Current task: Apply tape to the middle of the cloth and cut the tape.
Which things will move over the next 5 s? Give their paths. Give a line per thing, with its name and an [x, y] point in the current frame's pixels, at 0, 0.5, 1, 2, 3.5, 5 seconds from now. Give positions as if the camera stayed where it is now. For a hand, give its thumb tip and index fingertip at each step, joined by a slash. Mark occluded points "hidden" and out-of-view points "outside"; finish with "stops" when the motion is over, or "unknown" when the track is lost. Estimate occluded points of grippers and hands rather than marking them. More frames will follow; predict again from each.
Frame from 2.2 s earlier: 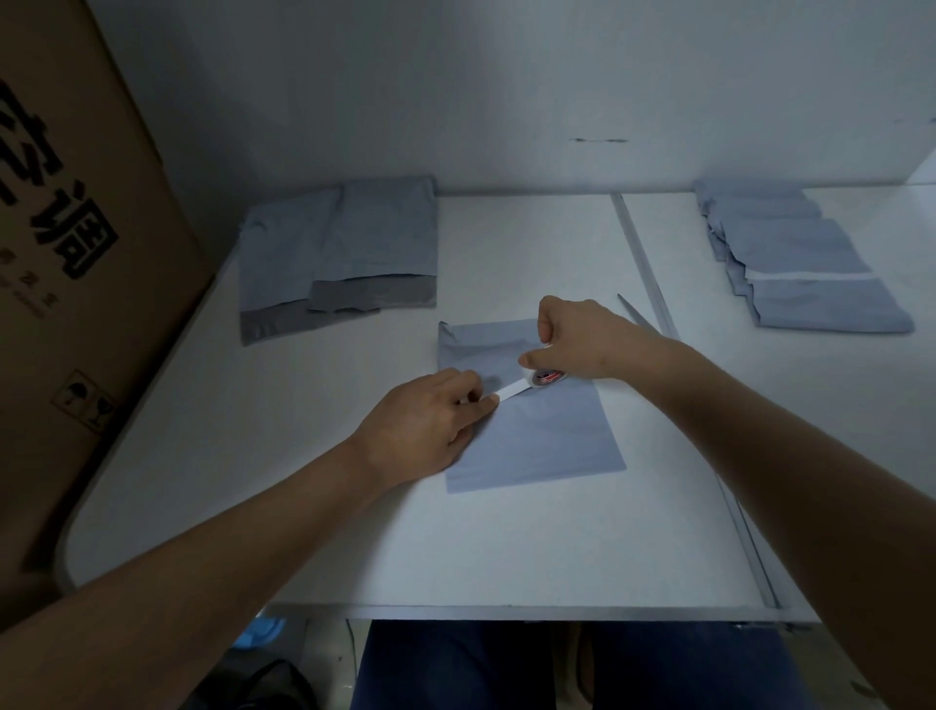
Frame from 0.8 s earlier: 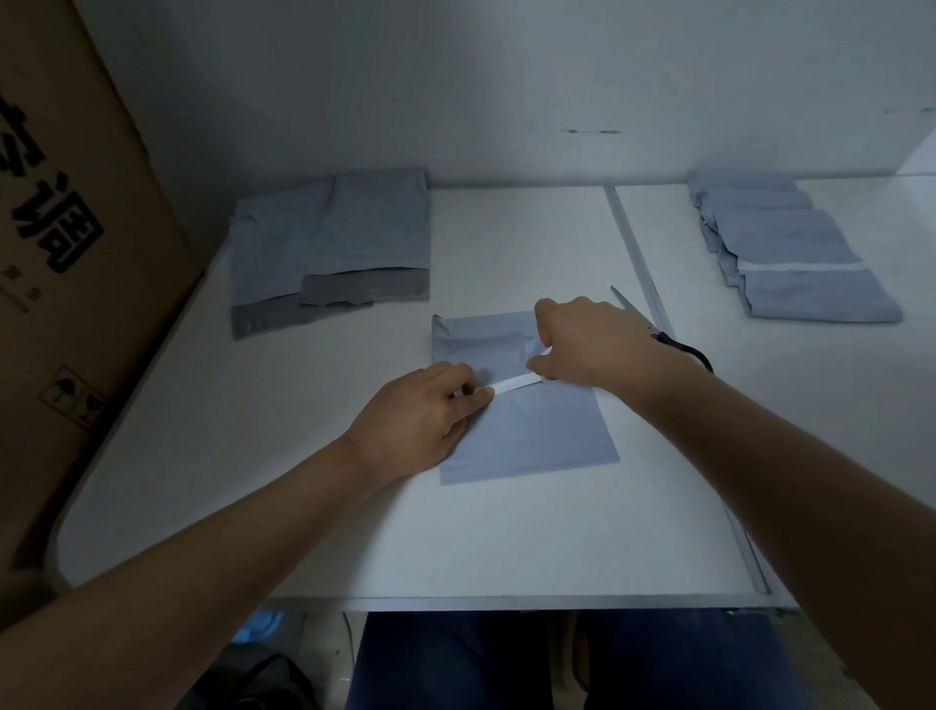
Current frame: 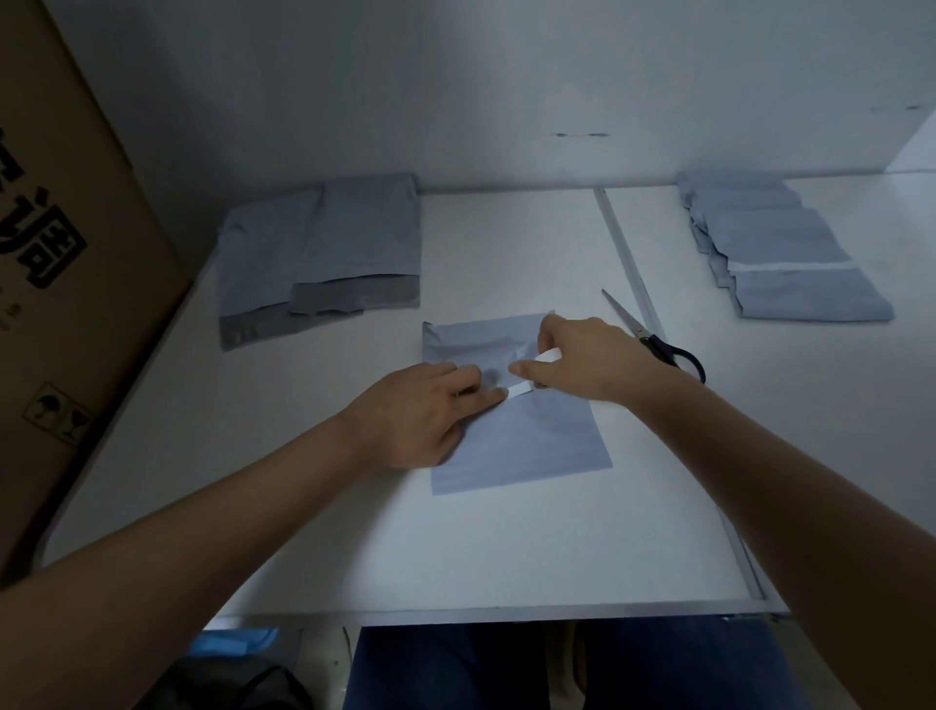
white tape roll: [544, 369] [545, 374] [557, 372] [580, 365] [605, 366] [613, 365]
left hand: [466, 420]/[494, 388] [499, 406]/[505, 390] [500, 412]/[508, 391] [490, 418]/[507, 390] [526, 400]/[518, 393] [524, 423]/[557, 384]
right hand: [512, 360]/[545, 352] [536, 339]/[543, 363] [531, 347]/[569, 358] [544, 355]/[585, 351] [574, 345]/[601, 353] [582, 351]/[613, 351]

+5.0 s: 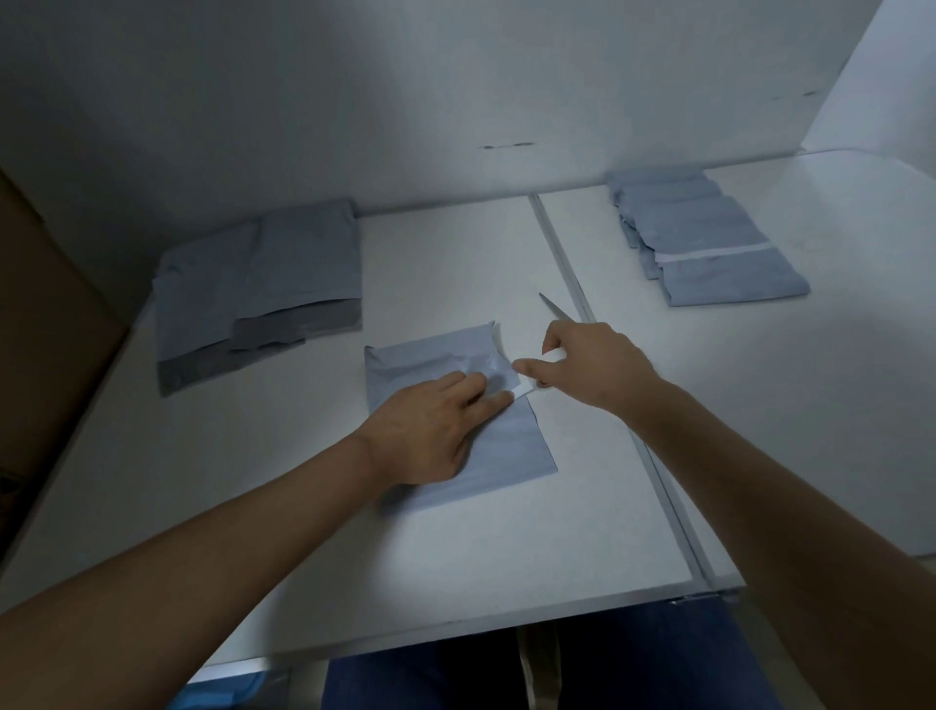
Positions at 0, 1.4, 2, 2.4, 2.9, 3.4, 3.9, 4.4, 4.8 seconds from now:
black-handled scissors: [562, 313] [562, 313] [614, 325] [612, 368] [592, 460] [567, 448] [568, 452] [597, 311] [569, 320]
left hand: [470, 434]/[500, 391] [475, 426]/[517, 381] stops
right hand: [516, 357]/[548, 354] [547, 326]/[557, 354] [612, 336]/[628, 333] [579, 368]/[567, 386] [567, 444]/[573, 478] [546, 446]/[543, 466] [544, 458]/[547, 474] [583, 331]/[611, 325] [568, 322]/[599, 320]

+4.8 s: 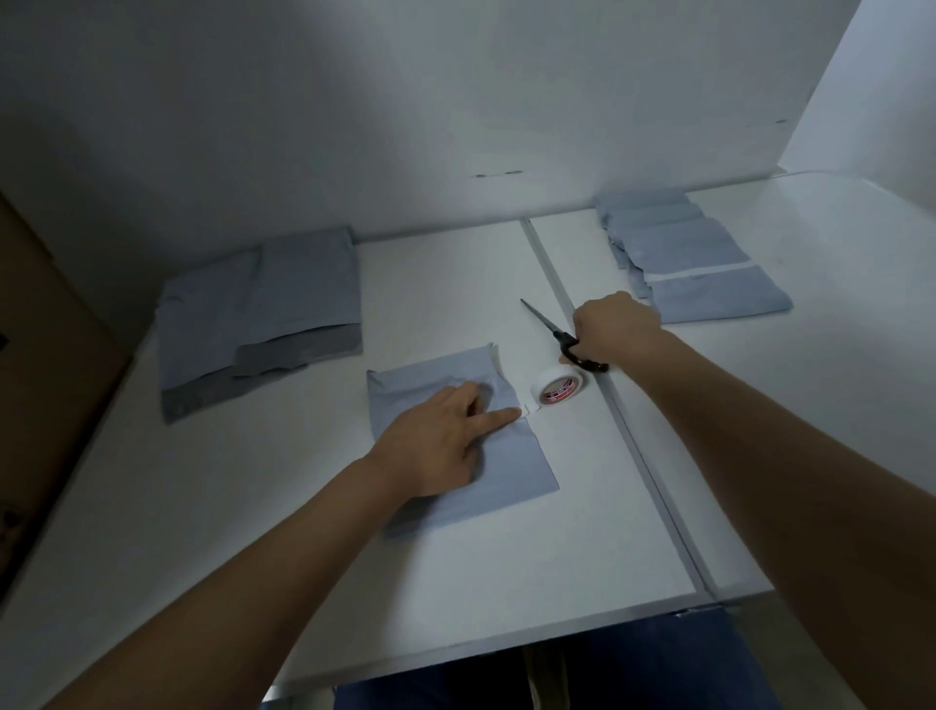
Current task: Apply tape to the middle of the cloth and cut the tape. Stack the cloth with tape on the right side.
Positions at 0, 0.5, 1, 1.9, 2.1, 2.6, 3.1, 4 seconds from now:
gray cloth: [458, 436] [459, 438] [456, 438] [446, 443] [446, 442] [443, 453] [446, 434] [439, 420]
left hand: [479, 438]/[521, 396] [476, 442]/[511, 410] [447, 462]/[451, 430] [438, 467]/[433, 423] [437, 470]/[431, 424] [357, 459]/[363, 449] [390, 418]/[399, 422] [352, 379]/[361, 379]
right hand: [563, 341]/[594, 339] [530, 393]/[511, 379] [496, 460]/[511, 430] [456, 469]/[449, 432] [479, 464]/[480, 442] [486, 468]/[492, 414] [524, 438]/[516, 411] [500, 332]/[492, 346]

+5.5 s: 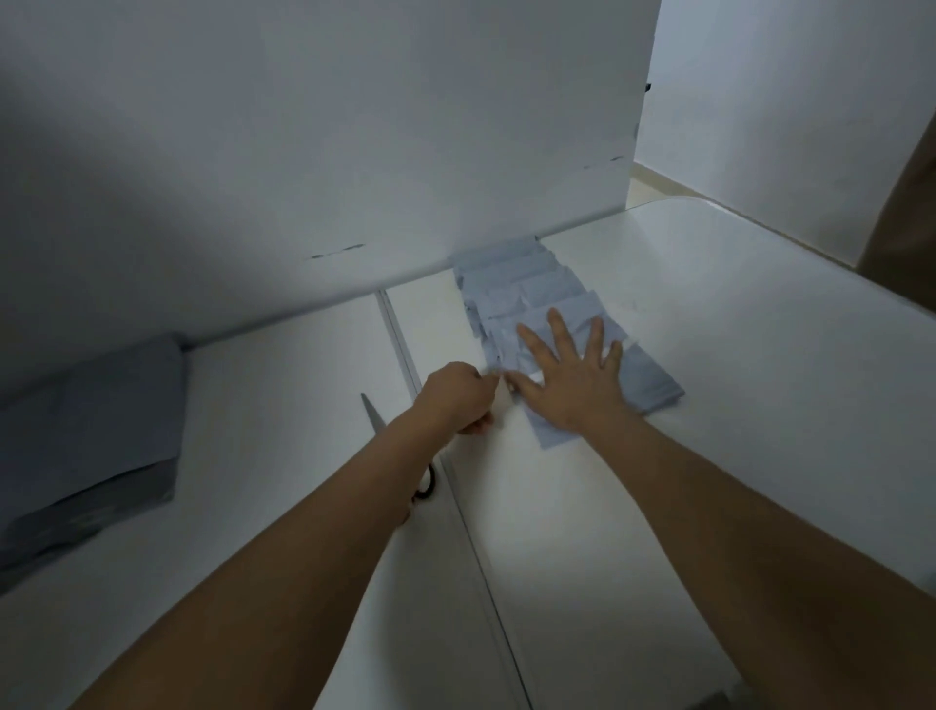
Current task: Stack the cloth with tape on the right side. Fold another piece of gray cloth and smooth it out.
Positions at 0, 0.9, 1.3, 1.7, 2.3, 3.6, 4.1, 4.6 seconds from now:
gray cloth: [105, 436] [103, 442] [150, 513] [223, 583] [279, 667] [235, 625] [237, 593] [245, 597]
left hand: [492, 365]/[489, 400] [124, 533]/[115, 496] [208, 615]/[229, 611] [172, 626]/[193, 549] [227, 649]/[239, 594] outside outside/[101, 678] outside/[148, 697]
right hand: [510, 375]/[527, 325] [163, 526]/[175, 457] [225, 500]/[230, 454] [169, 642]/[226, 543] [237, 622]/[251, 583] [380, 638]/[296, 668] [313, 616]/[322, 548] [327, 617]/[304, 601]

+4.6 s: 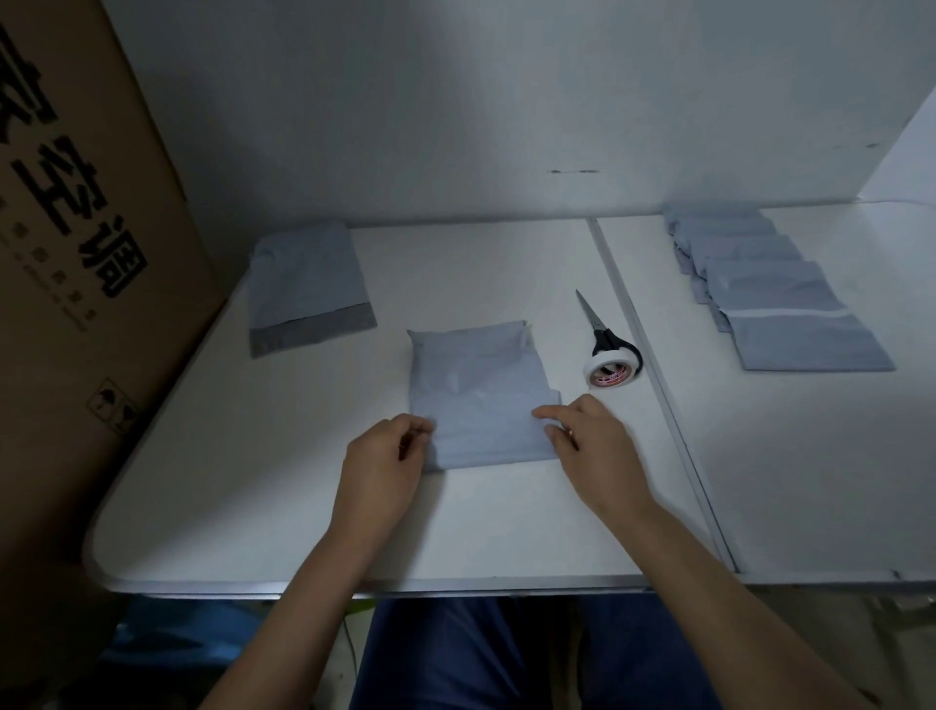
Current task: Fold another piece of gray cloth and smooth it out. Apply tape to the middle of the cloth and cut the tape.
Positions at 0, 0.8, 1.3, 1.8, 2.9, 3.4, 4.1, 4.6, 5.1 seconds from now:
white tape roll: [610, 369] [610, 369] [610, 369] [610, 369] [610, 369] [610, 369] [610, 369] [609, 370] [588, 368]
left hand: [421, 434]/[434, 424] [418, 458]/[424, 428] [427, 468]/[487, 426] [424, 467]/[487, 424] [433, 465]/[486, 428] [407, 449]/[417, 391] [464, 454]/[456, 402] [477, 446]/[475, 390] [511, 376]/[532, 376]
right hand: [554, 424]/[536, 409] [549, 432]/[533, 413] [503, 457]/[493, 436] [497, 516]/[520, 438] [485, 442]/[511, 391] [489, 447]/[512, 392] [520, 438]/[541, 390] [635, 394]/[608, 346] [586, 364]/[582, 352]

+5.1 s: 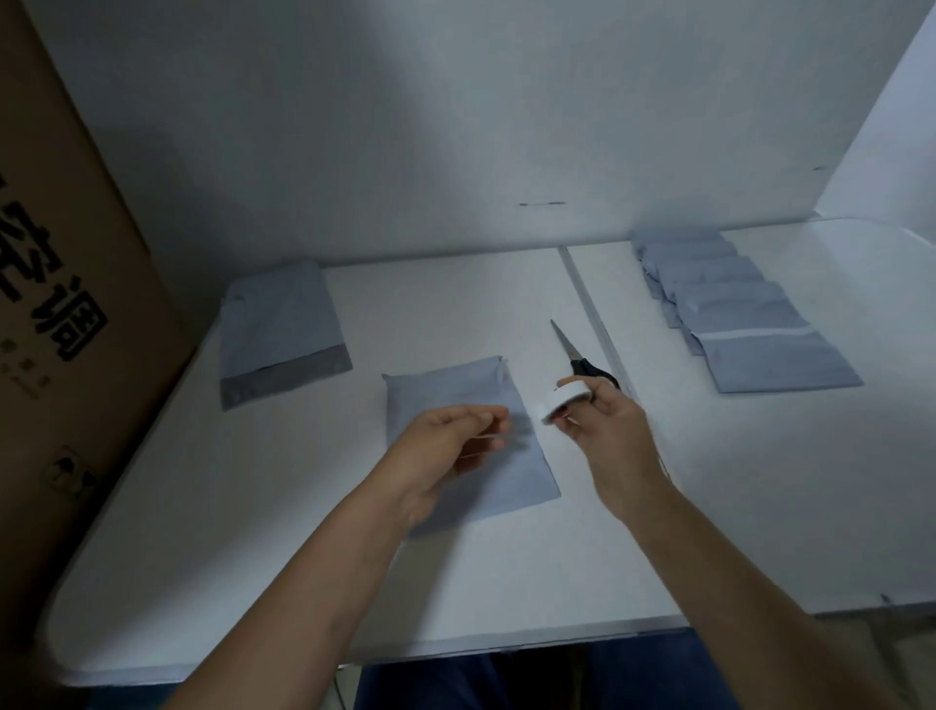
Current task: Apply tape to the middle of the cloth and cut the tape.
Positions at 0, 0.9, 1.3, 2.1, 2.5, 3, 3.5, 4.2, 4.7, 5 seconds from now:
white tape roll: [566, 401] [466, 357] [424, 372] [441, 392] [443, 413] [449, 421] [444, 422] [434, 429] stops
left hand: [489, 417]/[510, 416] [433, 379]/[432, 384] [383, 394]/[383, 400] [373, 420]/[373, 429] [380, 433]/[377, 442] [385, 435]/[385, 445] [381, 435]/[379, 453] [380, 445]/[373, 461] stops
right hand: [563, 399]/[558, 388] [469, 346]/[460, 349] [418, 332]/[419, 369] [433, 354]/[441, 379] [432, 379]/[438, 398] [441, 393]/[445, 407] [423, 399]/[438, 412] [410, 412]/[428, 422] stops

